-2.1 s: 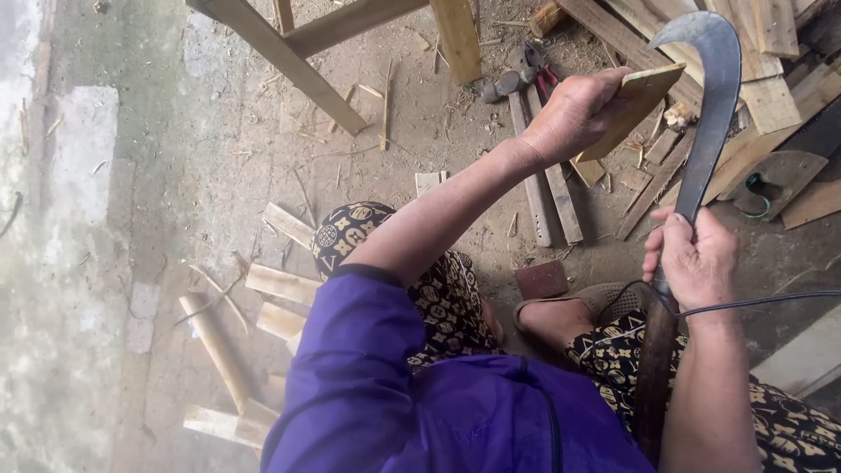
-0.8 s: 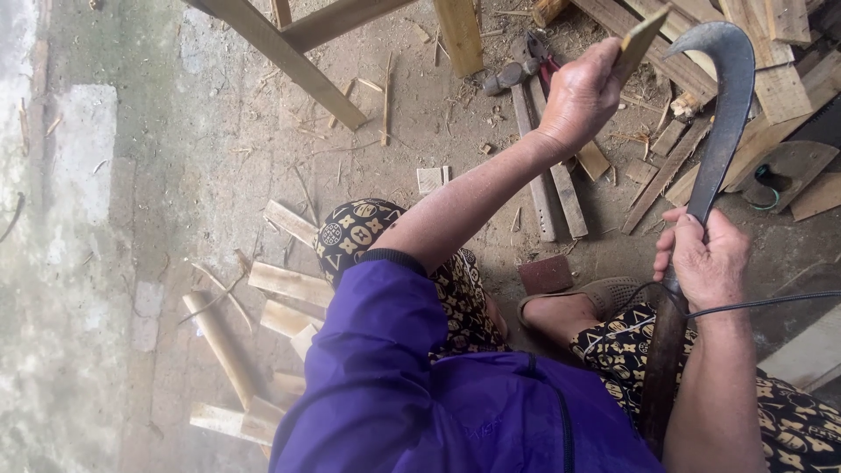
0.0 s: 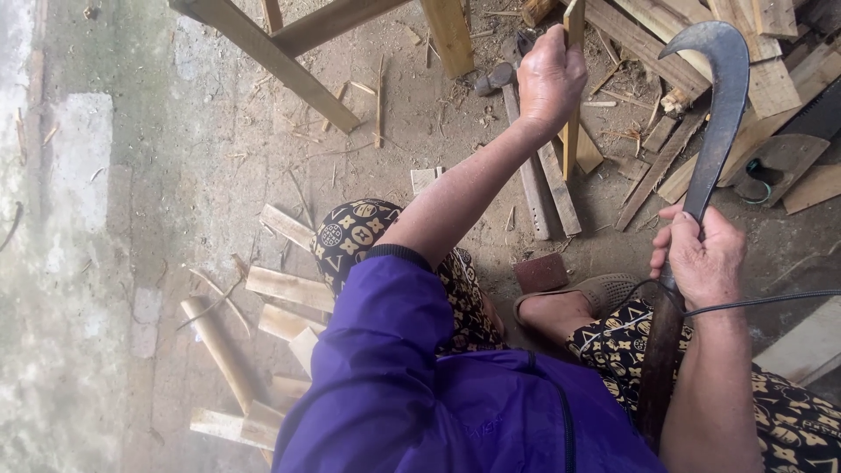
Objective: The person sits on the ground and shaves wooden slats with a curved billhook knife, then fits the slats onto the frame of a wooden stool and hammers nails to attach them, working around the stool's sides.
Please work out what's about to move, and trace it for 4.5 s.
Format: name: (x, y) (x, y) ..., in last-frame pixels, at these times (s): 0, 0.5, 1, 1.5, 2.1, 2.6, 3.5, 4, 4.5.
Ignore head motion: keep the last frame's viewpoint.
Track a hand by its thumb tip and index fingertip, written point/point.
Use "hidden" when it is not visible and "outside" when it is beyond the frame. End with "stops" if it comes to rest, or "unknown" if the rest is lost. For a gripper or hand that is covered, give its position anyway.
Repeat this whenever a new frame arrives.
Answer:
light wooden slat: (574, 81) (616, 64) (626, 78) (625, 101) (626, 92) (626, 99) (625, 114) stops
curved billhook knife: (685, 239) (687, 241) (684, 224) (675, 207) (659, 208) (688, 201) (660, 230) (670, 226) (675, 219)
left hand: (568, 43)/(570, 53) (612, 48)/(608, 61) (623, 64)/(631, 53) (629, 81)/(632, 70) (623, 69)/(631, 59) (622, 75)/(643, 55) (621, 83)/(640, 71) (629, 80)/(650, 69) (624, 76)/(644, 63)
right hand: (680, 218)/(664, 215) (679, 221)/(664, 217) (682, 213)/(660, 205) (673, 180)/(653, 184) (655, 177)/(632, 185) (674, 176)/(655, 182) (656, 201)/(638, 214) (693, 183)/(657, 205) (669, 193)/(647, 201)

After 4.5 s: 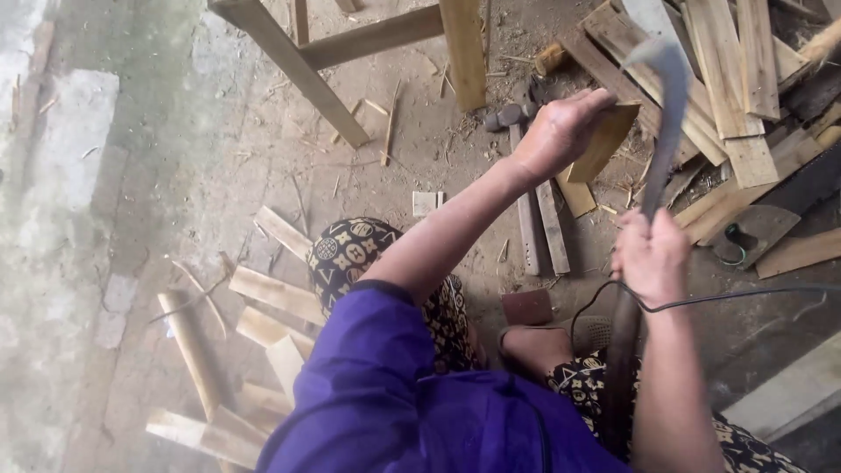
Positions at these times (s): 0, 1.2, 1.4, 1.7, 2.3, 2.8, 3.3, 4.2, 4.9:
light wooden slat: (605, 139) (599, 134) (601, 139) (604, 142) (594, 126) (591, 130) (590, 138) (584, 132) (551, 161)
curved billhook knife: (643, 240) (606, 250) (642, 241) (612, 251) (610, 236) (595, 256) (596, 256) (599, 263) (647, 254)
left hand: (605, 112)/(621, 102) (597, 111)/(613, 92) (600, 114)/(617, 101) (601, 115)/(618, 99) (590, 104)/(605, 81) (586, 106)/(597, 87) (571, 125)/(590, 86) (570, 103)/(574, 88) (505, 52)/(515, 58)
right hand: (639, 217)/(620, 223) (602, 237)/(593, 247) (637, 220)/(619, 226) (607, 231)/(594, 251) (593, 214)/(595, 226) (592, 233)/(587, 243) (589, 239)/(586, 258) (596, 246)/(591, 257) (645, 234)/(634, 230)

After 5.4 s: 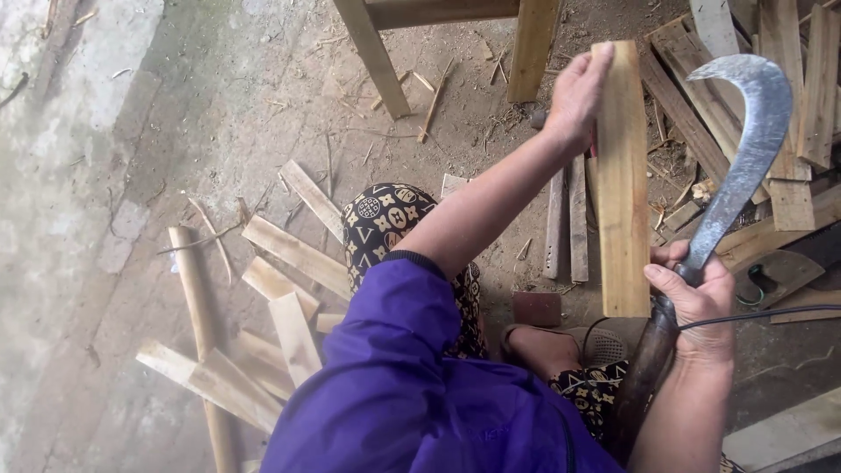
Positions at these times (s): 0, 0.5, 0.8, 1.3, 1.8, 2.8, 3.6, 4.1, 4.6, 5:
light wooden slat: (622, 179) (646, 201) (643, 198) (630, 181) (657, 163) (661, 156) (661, 158) (668, 135) (604, 143) (563, 175)
curved billhook knife: (686, 273) (710, 277) (678, 270) (629, 273) (636, 274) (680, 264) (692, 269) (667, 278) (627, 309) (657, 265)
left hand: (606, 48)/(612, 55) (646, 189)/(631, 171) (635, 183)/(644, 186) (614, 152)/(617, 170) (670, 171)/(663, 158) (658, 148)/(668, 130) (639, 155)/(668, 121) (672, 103)/(672, 96) (563, 4)/(575, 18) (566, 32)/(575, 50)
right hand: (653, 272)/(671, 252) (687, 260)/(697, 254) (651, 256)/(659, 244) (613, 257)/(616, 252) (629, 248)/(625, 247) (678, 245)/(664, 234) (688, 246)/(673, 241) (662, 258)/(653, 260) (626, 283)/(631, 261) (636, 266)/(647, 235)

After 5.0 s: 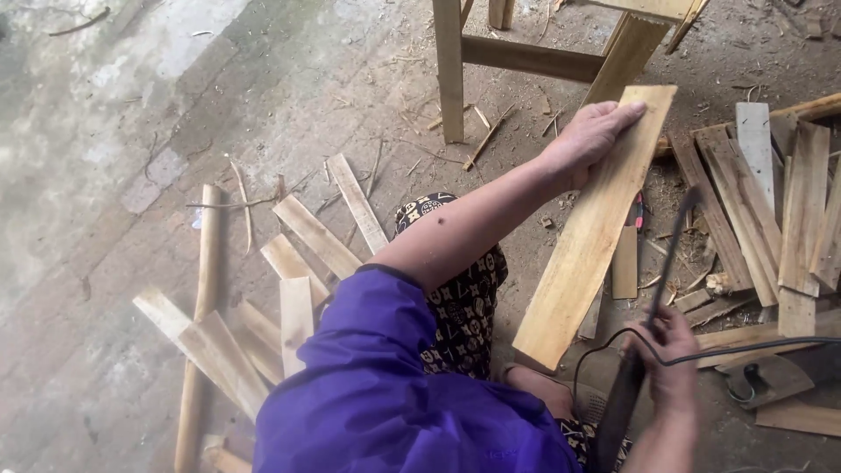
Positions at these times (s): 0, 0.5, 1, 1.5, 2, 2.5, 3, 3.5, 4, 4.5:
light wooden slat: (594, 227) (561, 292) (579, 291) (655, 270) (628, 276) (619, 277) (627, 267) (570, 276) (526, 235) (409, 159)
curved billhook knife: (649, 335) (630, 345) (608, 335) (623, 338) (631, 351) (665, 353) (625, 338) (696, 348) (622, 339) hidden
left hand: (637, 107)/(639, 124) (648, 203)/(640, 219) (666, 209)/(657, 226) (640, 241)/(634, 277) (651, 254)/(668, 257) (635, 273)/(647, 259) (634, 249)/(651, 237) (587, 249)/(601, 237) (536, 193)/(574, 221) (387, 115)/(436, 108)
right hand: (630, 330)/(646, 306) (640, 329)/(630, 288) (602, 317)/(627, 267) (619, 323)/(637, 285) (621, 333)/(654, 284) (661, 335)/(687, 298) (613, 315)/(663, 265) (690, 329)/(724, 290) (619, 316)/(622, 308) unknown

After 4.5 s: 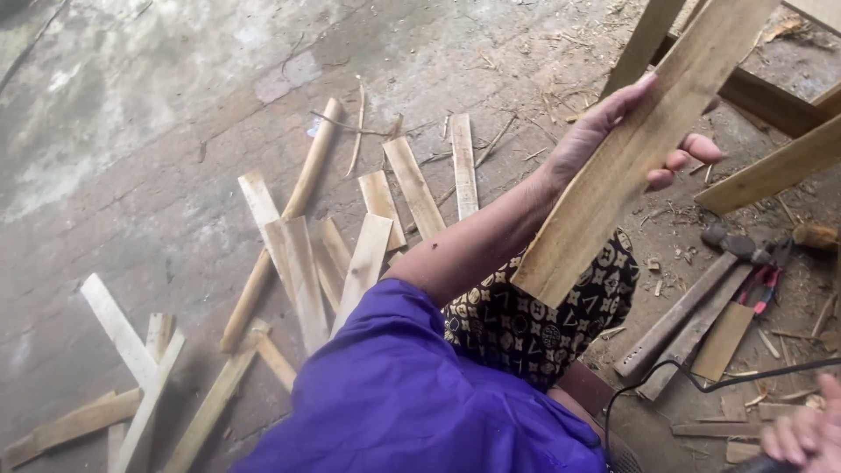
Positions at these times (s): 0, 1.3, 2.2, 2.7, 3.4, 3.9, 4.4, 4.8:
light wooden slat: (637, 142) (664, 233) (758, 153) (781, 174) (766, 145) (595, 266) (680, 287) (829, 355)
curved billhook knife: hidden hidden hidden (777, 325) (651, 465) outside outside outside
left hand: (647, 83)/(708, 95) (724, 225)/(692, 251) outside (797, 213)/(819, 136) (794, 241)/(806, 162) (597, 263)/(605, 255) (665, 316)/(668, 279) outside/(832, 343)

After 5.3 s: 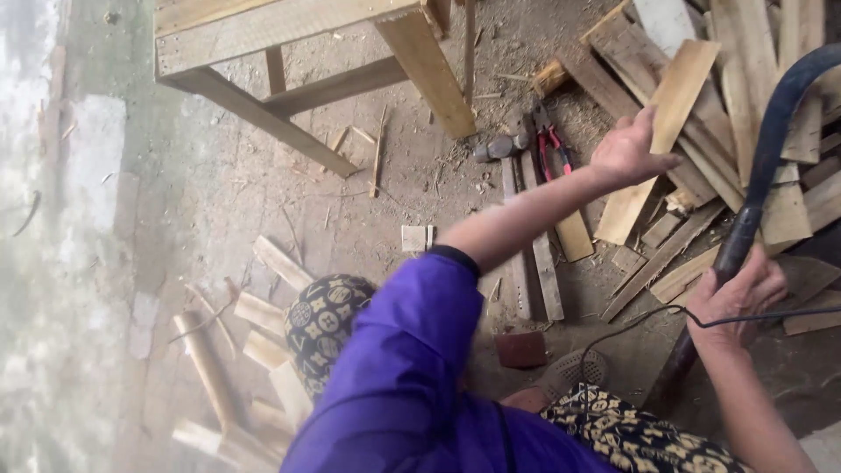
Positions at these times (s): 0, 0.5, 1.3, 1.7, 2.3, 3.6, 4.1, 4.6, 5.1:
light wooden slat: (657, 139) (673, 161) stops
wooden-handled hammer: (514, 223) (514, 223) (549, 209) (567, 207) (738, 288) (562, 175) (555, 178) (554, 176) (548, 182)
left hand: (677, 163)/(649, 105) (444, 121)/(446, 108) outside (506, 12)/outside (492, 27)/outside (500, 25)/(519, 0) (501, 26)/(520, 5) (506, 30)/(521, 6) (507, 31)/(521, 4)
right hand: (709, 277)/(746, 246) (563, 264)/(580, 245) (538, 260)/(563, 240) (579, 261)/(593, 246) (718, 257)/(748, 231) (552, 138)/(542, 124) (542, 141)/(532, 130) (537, 146)/(529, 136) (531, 154)/(520, 140)

